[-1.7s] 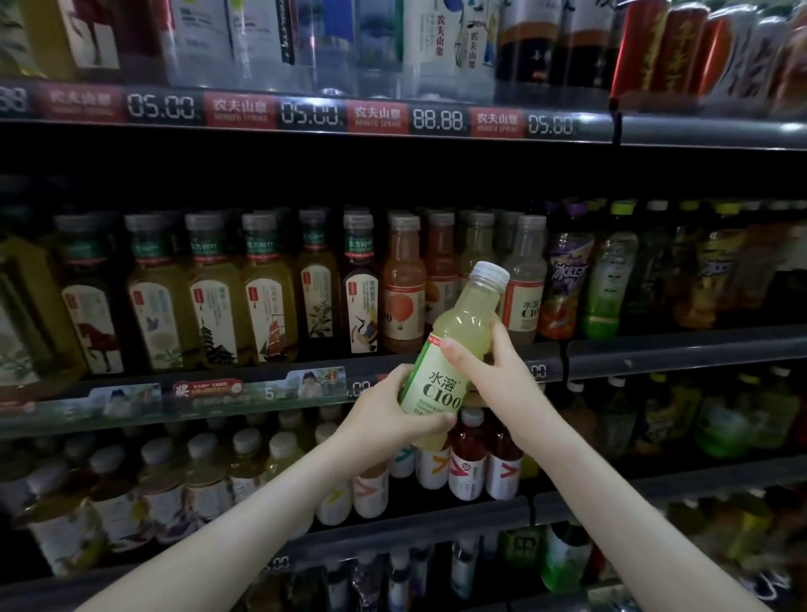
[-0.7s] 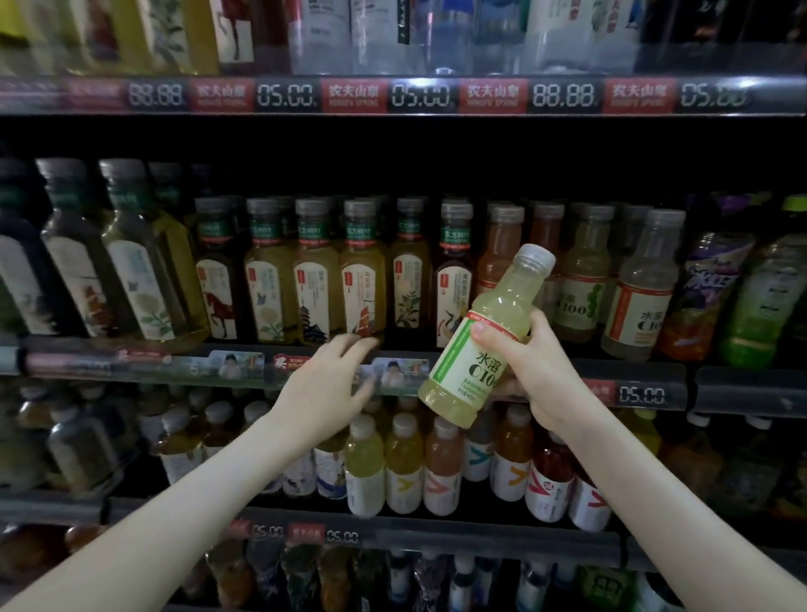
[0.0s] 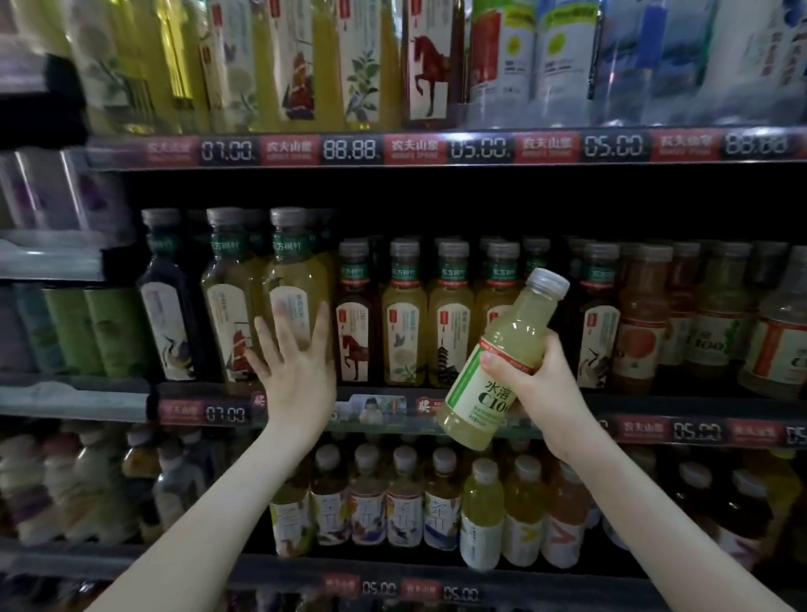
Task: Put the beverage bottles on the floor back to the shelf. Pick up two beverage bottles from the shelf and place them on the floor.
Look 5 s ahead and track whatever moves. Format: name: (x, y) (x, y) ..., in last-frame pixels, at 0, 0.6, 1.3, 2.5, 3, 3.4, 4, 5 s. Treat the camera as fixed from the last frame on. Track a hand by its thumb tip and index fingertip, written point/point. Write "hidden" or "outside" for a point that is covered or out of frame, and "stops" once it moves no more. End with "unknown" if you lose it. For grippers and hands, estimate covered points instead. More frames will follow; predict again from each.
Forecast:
pale yellow C100 drink bottle: (502, 362) (504, 371) (682, 440) outside (753, 323) (745, 314) stops
left hand: (328, 364)/(318, 303) (375, 366)/(368, 310) (554, 447)/(544, 398) (738, 375)/(727, 324) (781, 356)/(721, 317) (773, 355)/(715, 308) outside outside
right hand: (482, 357)/(512, 325) (485, 367)/(515, 335) (662, 448)/(685, 398) outside (772, 330)/(780, 290) outside outside outside

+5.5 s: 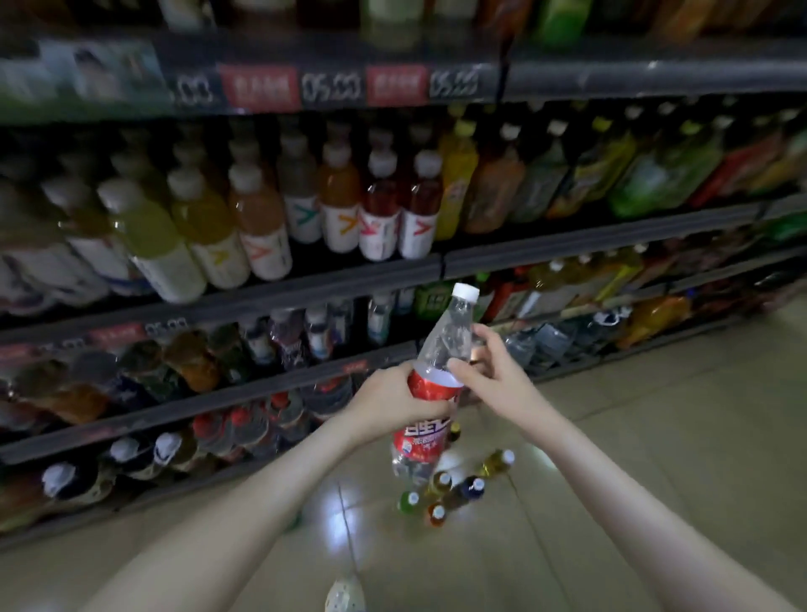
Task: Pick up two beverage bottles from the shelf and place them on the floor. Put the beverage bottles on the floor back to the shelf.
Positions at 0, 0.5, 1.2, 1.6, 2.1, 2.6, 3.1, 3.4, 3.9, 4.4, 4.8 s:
clear soda bottle with red label: (432, 385) (689, 327) outside outside outside outside outside outside outside outside outside
left hand: (469, 408)/(452, 384) (742, 342)/(716, 330) outside outside outside outside outside outside outside outside outside
right hand: (456, 357)/(476, 312) (713, 300)/(769, 207) outside outside outside outside outside outside outside outside outside

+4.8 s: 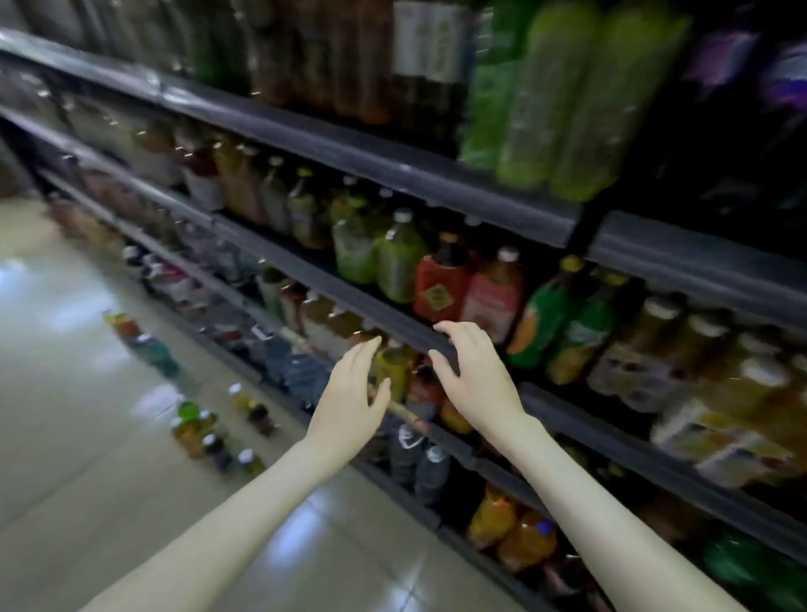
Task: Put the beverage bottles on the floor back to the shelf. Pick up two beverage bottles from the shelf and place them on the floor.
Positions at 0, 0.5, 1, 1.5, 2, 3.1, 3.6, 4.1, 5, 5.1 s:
blue-label iced tea bottle: (217, 450) (217, 450) (217, 450) (206, 464) (148, 386) (181, 198) (229, 189) (324, 77) (437, 82) (437, 83)
green grape drink bottle: (494, 82) (494, 82) (494, 82) (494, 82) (494, 82) (494, 82) (494, 82) (494, 82) (482, 89) (480, 90)
left hand: (372, 379)/(363, 335) (72, 417)/(73, 388) (55, 390)/(57, 376) (138, 452)/(140, 439) (128, 400)/(146, 377) (113, 178)/(143, 179) (140, 177)/(198, 168) (292, 99)/(293, 69) (431, 103)/(414, 71) (431, 107)/(416, 74)
right hand: (413, 350)/(415, 324) (178, 359)/(188, 336) (153, 381)/(165, 370) (191, 454)/(198, 446) (134, 364)/(140, 360) (118, 164)/(138, 169) (192, 157)/(210, 143) (346, 98)/(383, 56) (445, 67)/outside (444, 66)/outside

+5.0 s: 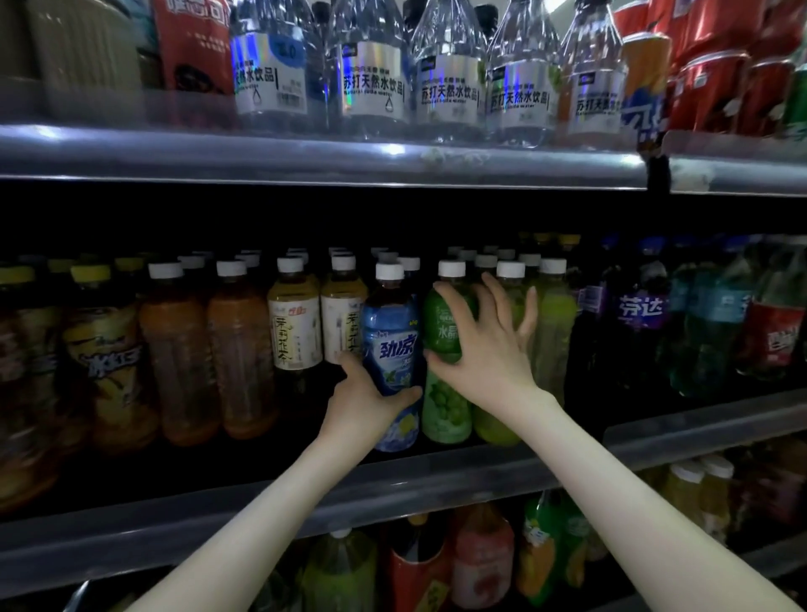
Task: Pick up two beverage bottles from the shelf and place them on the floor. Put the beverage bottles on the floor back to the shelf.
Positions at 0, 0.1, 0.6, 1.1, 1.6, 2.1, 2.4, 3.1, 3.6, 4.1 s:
blue-label iced tea bottle: (392, 357) (396, 360) (410, 361) (415, 357) (418, 345) (410, 350) (410, 350) (410, 350) (410, 350) (420, 348)
green grape drink bottle: (449, 353) (450, 355) (468, 355) stops
left hand: (420, 387)/(370, 357) (424, 390)/(375, 360) (440, 396)/(389, 361) (446, 388)/(387, 357) (462, 398)/(448, 321) (493, 354)/(488, 287) (484, 350)/(479, 290) (484, 350)/(458, 283) (480, 389)/(418, 314) (464, 384)/(430, 317)
right hand: (426, 351)/(442, 282) (431, 352)/(445, 283) (449, 351)/(459, 278) (447, 364)/(465, 272) (496, 363)/(541, 293) (505, 373)/(553, 293) (497, 362)/(551, 288) (544, 336)/(569, 295) (529, 364)/(592, 317) (510, 373)/(603, 314)

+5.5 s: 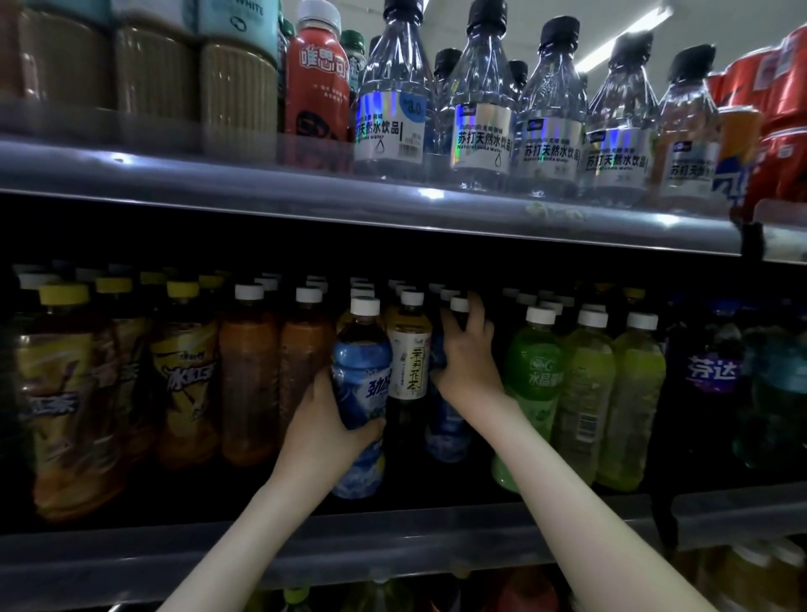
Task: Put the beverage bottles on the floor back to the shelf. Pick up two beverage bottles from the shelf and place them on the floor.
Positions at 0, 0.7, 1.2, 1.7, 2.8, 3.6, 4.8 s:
blue-label iced tea bottle: (361, 397) (440, 402) (471, 397) (491, 381) hidden hidden hidden
green grape drink bottle: (531, 397) (524, 396) (531, 396) (558, 384) hidden hidden hidden
left hand: (384, 416)/(346, 371) (464, 425)/(425, 378) (498, 423)/(434, 362) outside unknown
right hand: (438, 360)/(438, 296) (498, 420)/(506, 335) (510, 430)/(527, 348) outside/(385, 590) outside unknown

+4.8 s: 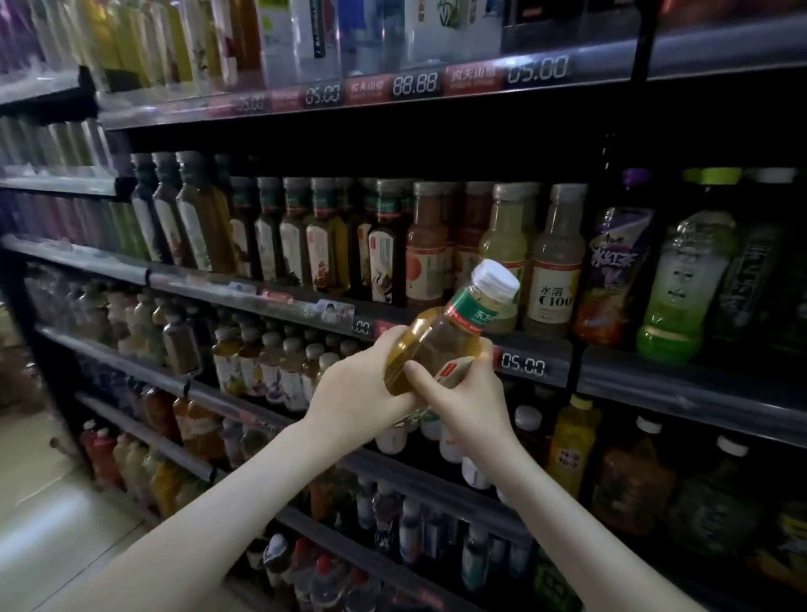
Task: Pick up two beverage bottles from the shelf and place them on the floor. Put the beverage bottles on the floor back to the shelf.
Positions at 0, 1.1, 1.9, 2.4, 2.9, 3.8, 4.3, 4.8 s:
yellow tea bottle with green neck band: (444, 338) (361, 262) (328, 230) (329, 223) hidden hidden hidden hidden
left hand: (435, 386)/(412, 321) (299, 268)/(284, 224) (324, 250)/(328, 214) (301, 296)/(302, 254) outside/(328, 591) outside outside outside
right hand: (405, 369)/(449, 337) (328, 277)/(390, 257) (326, 258)/(349, 208) (321, 278)/(331, 229) outside outside outside outside

